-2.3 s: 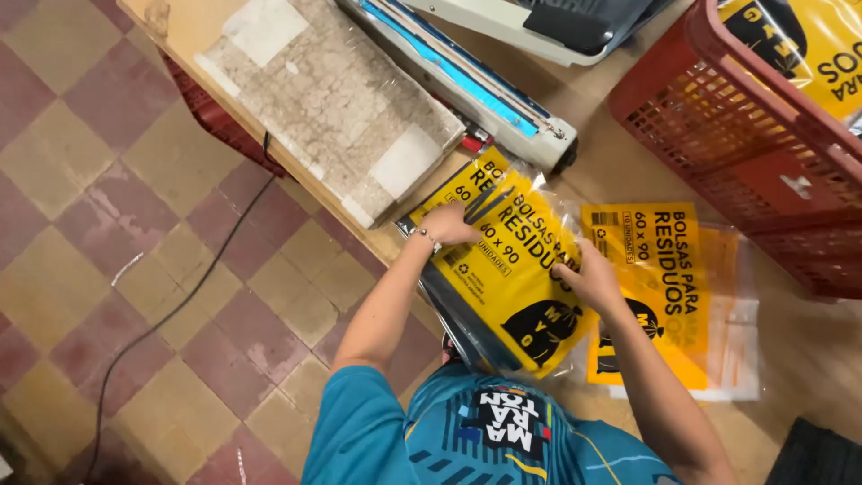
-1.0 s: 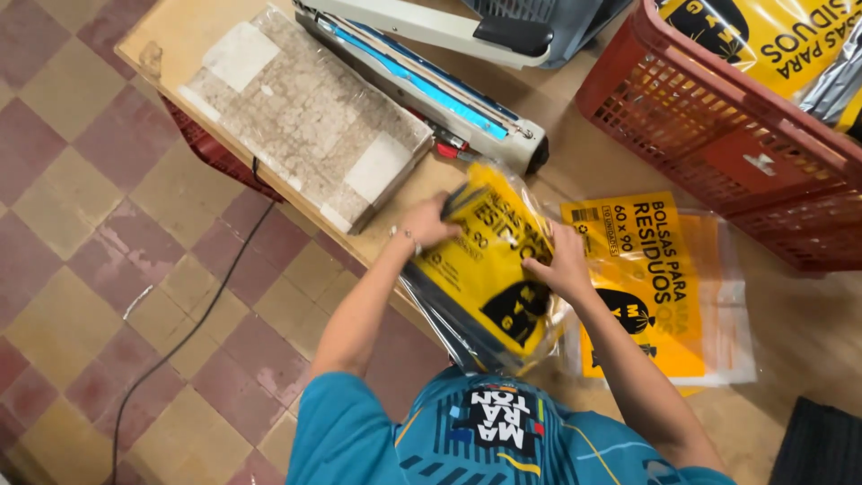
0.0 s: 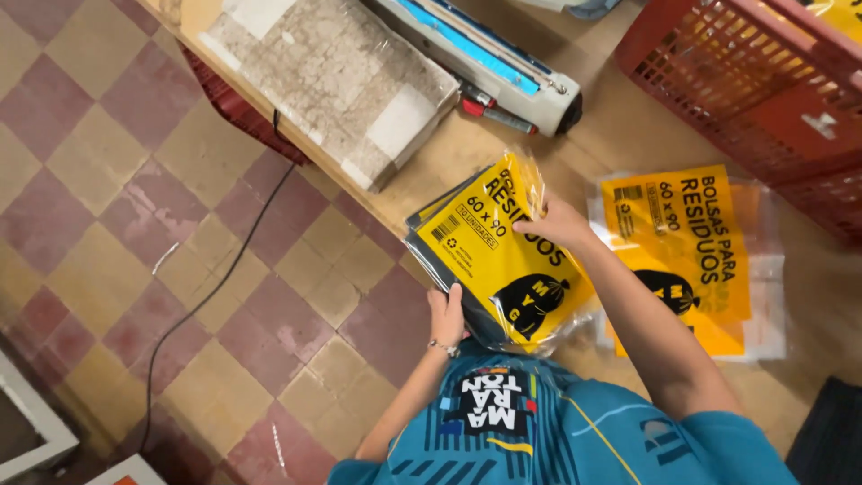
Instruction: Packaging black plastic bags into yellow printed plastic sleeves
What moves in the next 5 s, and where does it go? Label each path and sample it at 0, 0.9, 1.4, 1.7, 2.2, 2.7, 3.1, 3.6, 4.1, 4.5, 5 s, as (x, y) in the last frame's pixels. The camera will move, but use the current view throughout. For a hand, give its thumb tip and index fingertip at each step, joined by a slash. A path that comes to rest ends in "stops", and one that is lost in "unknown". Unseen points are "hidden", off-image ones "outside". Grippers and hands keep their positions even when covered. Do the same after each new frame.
stack of filled yellow packs: (498, 256) (757, 212) outside outside stops
yellow printed sleeve: (673, 256) (673, 256) (673, 256) (673, 256) (643, 238) (640, 223) (630, 217) (629, 212) (632, 217) (640, 215) (637, 212)
folded black bags: hidden hidden hidden hidden outside outside (716, 416) (725, 410) (731, 392) (737, 401) (731, 393)
left hand: (452, 282)/(440, 281) (697, 163)/(682, 117) outside (704, 196)/(713, 177) (642, 363)/(672, 332) (683, 353)/(687, 329) (702, 369)/(707, 345) (665, 317)/(667, 291) (677, 295)/(672, 298) (681, 301)/(677, 297) (679, 302)/(681, 295)
right hand: (503, 228)/(529, 212) (740, 226)/(768, 203) outside outside outside outside (705, 449)/(724, 427) (778, 433)/(777, 423) (784, 421)/(782, 415) (790, 434)/(787, 432) (778, 422)/(775, 418)

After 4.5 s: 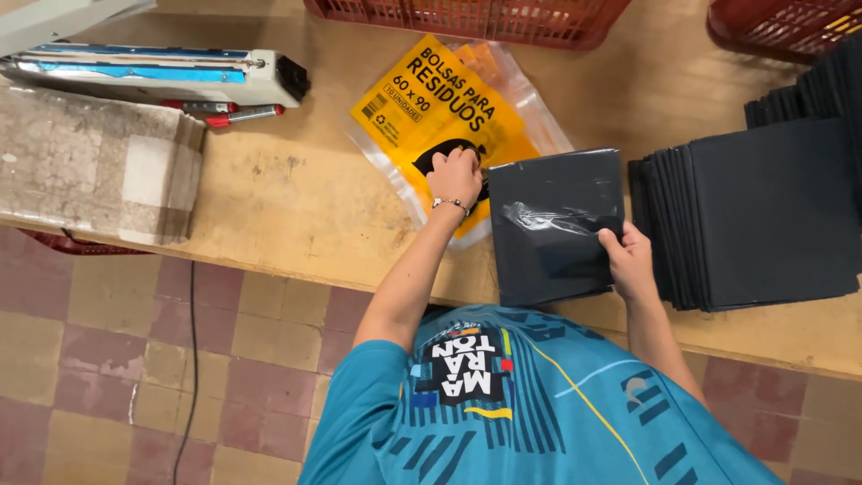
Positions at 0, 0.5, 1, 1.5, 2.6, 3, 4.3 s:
yellow printed sleeve: (431, 121) (428, 119) (440, 118) (444, 121) (565, 227) outside hidden
folded black bags: (556, 226) (555, 222) (493, 235) (495, 233) (536, 239) (557, 6) hidden
folded black bags: (774, 213) (774, 213) (774, 213) (774, 213) (774, 213) (776, 223) (657, 215)
left hand: (477, 172)/(472, 171) (481, 174)/(475, 167) (480, 172)/(480, 167) (433, 213)/(423, 195) (507, 209)/(514, 194) outside (553, 148)/(569, 183)
right hand: (603, 227)/(601, 227) (597, 223)/(593, 221) (526, 183)/(535, 177) (540, 152)/(539, 158) (608, 256)/(598, 283) (680, 238)/(687, 233) (619, 267)/(614, 261)

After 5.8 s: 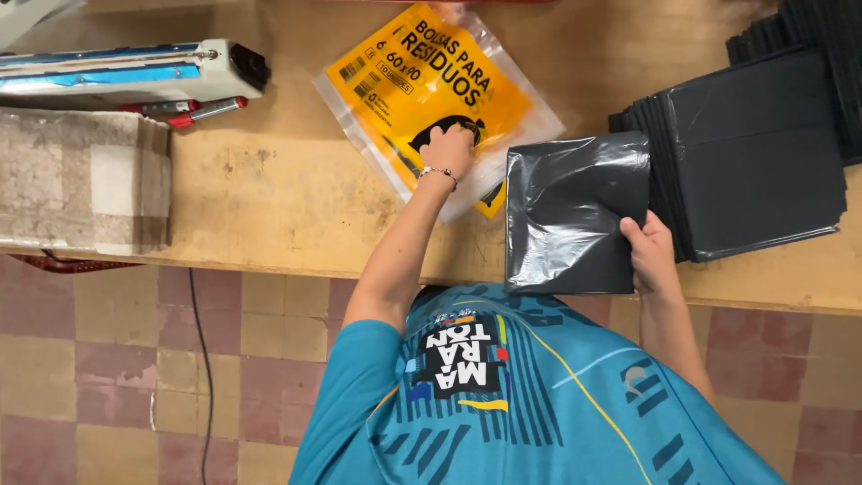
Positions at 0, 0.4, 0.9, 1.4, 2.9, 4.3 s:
yellow printed sleeve: (424, 105) (427, 104) (427, 102) (427, 97) (425, 95) (486, 159)
folded black bags: (576, 216) (566, 205) (562, 201) (559, 199) (512, 200) (467, 199)
left hand: (471, 147)/(468, 148) (477, 154)/(469, 150) (465, 150)/(464, 151) (486, 151)/(464, 141) (483, 143)/(478, 140) (474, 227)/(450, 178)
right hand: (623, 216)/(622, 208) (611, 203)/(609, 195) (606, 197)/(603, 190) (602, 195)/(600, 187) (537, 180)/(528, 168) (489, 181)/(492, 211)

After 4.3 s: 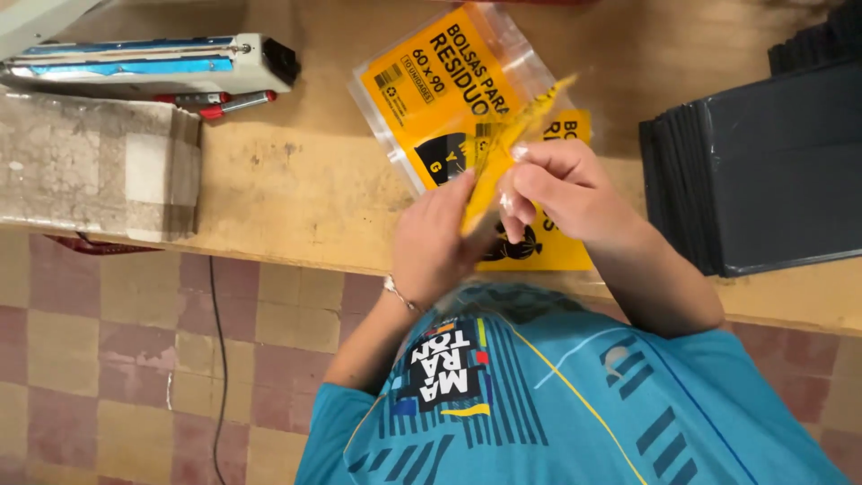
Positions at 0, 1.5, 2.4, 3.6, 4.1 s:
yellow printed sleeve: (509, 155) (317, 172) stops
folded black bags: (488, 195) (309, 188) stops
yellow printed sleeve: (545, 202) (464, 107) (431, 103) (421, 99) (435, 103)
folded black bags: (784, 168) (654, 197) (549, 231) (581, 196) (572, 194)
left hand: (495, 223)/(473, 172) (494, 197)/(489, 169) (479, 150)/(476, 155) (467, 140)/(461, 140) (491, 148)/(483, 147)
right hand: (514, 176)/(515, 206) (601, 241)/(591, 211) (580, 227)/(587, 222) (626, 205)/(623, 194) (612, 200)/(610, 192)

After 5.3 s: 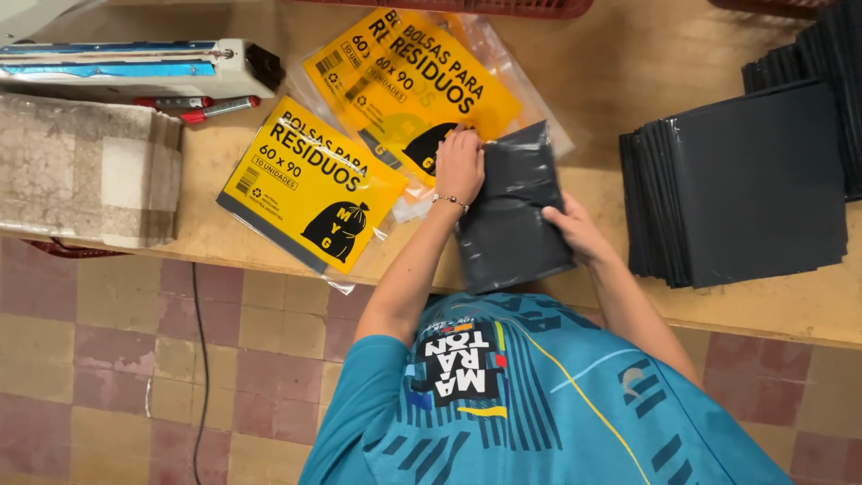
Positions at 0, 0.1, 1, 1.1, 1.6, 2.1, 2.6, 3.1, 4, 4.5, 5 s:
yellow printed sleeve: (428, 101) (430, 99) (499, 147) (507, 174) (521, 166) (262, 146) (298, 190) stops
folded black bags: (512, 209) (498, 217) (507, 234) (513, 248) (500, 204) (255, 172) (269, 202) stops
yellow printed sleeve: (357, 67) (357, 67) (357, 67) (357, 67) (357, 67) (357, 67) (386, 92) (396, 85) (419, 106) stops
folded black bags: (758, 182) (758, 182) (758, 182) (758, 182) (758, 182) (760, 188) (739, 181) (554, 231) (571, 222) (562, 184) (563, 209)
left hand: (483, 149)/(477, 149) (484, 155)/(479, 154) (443, 233)/(444, 229) (456, 268)/(460, 260) (492, 223)/(501, 200) (280, 184)/(263, 171) (430, 186)/(429, 166) (443, 161)/(432, 144) (474, 140)/(466, 145) (489, 177)/(468, 154) (477, 158)/(464, 154)
right hand: (543, 207)/(541, 193) (524, 209)/(520, 191) (561, 229)/(564, 231) (569, 255)/(570, 255) (574, 210)/(571, 221) (673, 237)/(703, 207) (681, 229)/(673, 220) (558, 239)/(571, 209) (611, 232)/(606, 212) (603, 195)/(604, 185) (610, 216)/(611, 204)

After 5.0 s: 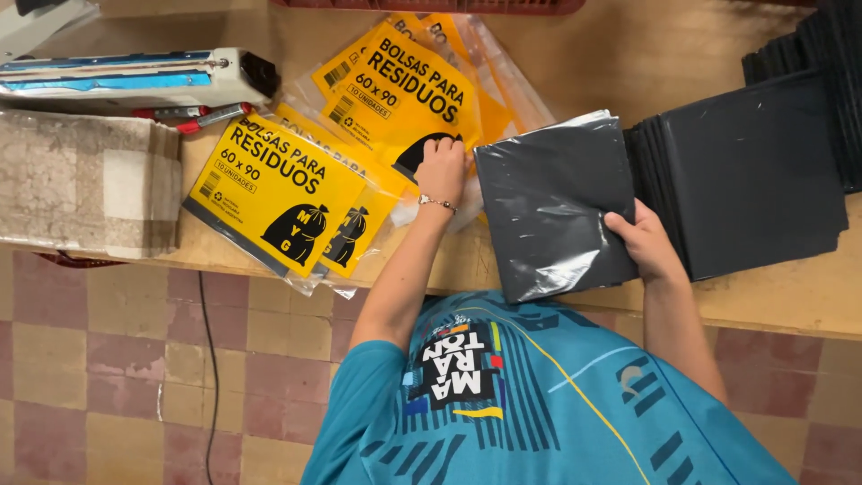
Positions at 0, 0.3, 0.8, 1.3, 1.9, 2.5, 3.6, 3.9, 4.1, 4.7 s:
yellow printed sleeve: (408, 105) (411, 108) (413, 104) (414, 106) (434, 103) (495, 146) (287, 149) (305, 179) stops
folded black bags: (556, 206) (565, 190) (552, 198) (551, 195) (493, 219) (501, 234) (278, 168) (296, 191) stops
yellow printed sleeve: hidden hidden hidden hidden (375, 90) (375, 90) (375, 90) (516, 193) (511, 154) (456, 114)
folded black bags: (754, 175) (754, 175) (754, 175) (754, 175) (754, 175) (754, 175) (746, 172) (754, 169) (744, 170) (541, 228)
left hand: (470, 158)/(456, 154) (476, 147)/(463, 155) (473, 152)/(464, 151) (466, 142)/(463, 145) (488, 159)/(485, 154) (434, 230)/(432, 220) (306, 175)/(307, 178) (491, 267)/(508, 233) (508, 229)/(505, 176) (486, 202)/(485, 190)
right hand: (605, 212)/(606, 200) (603, 202)/(603, 189) (595, 207)/(594, 196) (594, 203)/(593, 199) (520, 162)/(532, 155) (550, 228)/(554, 236) (679, 219)/(704, 194) (700, 210)/(700, 191) (691, 213)/(686, 199) (568, 223)/(600, 184)

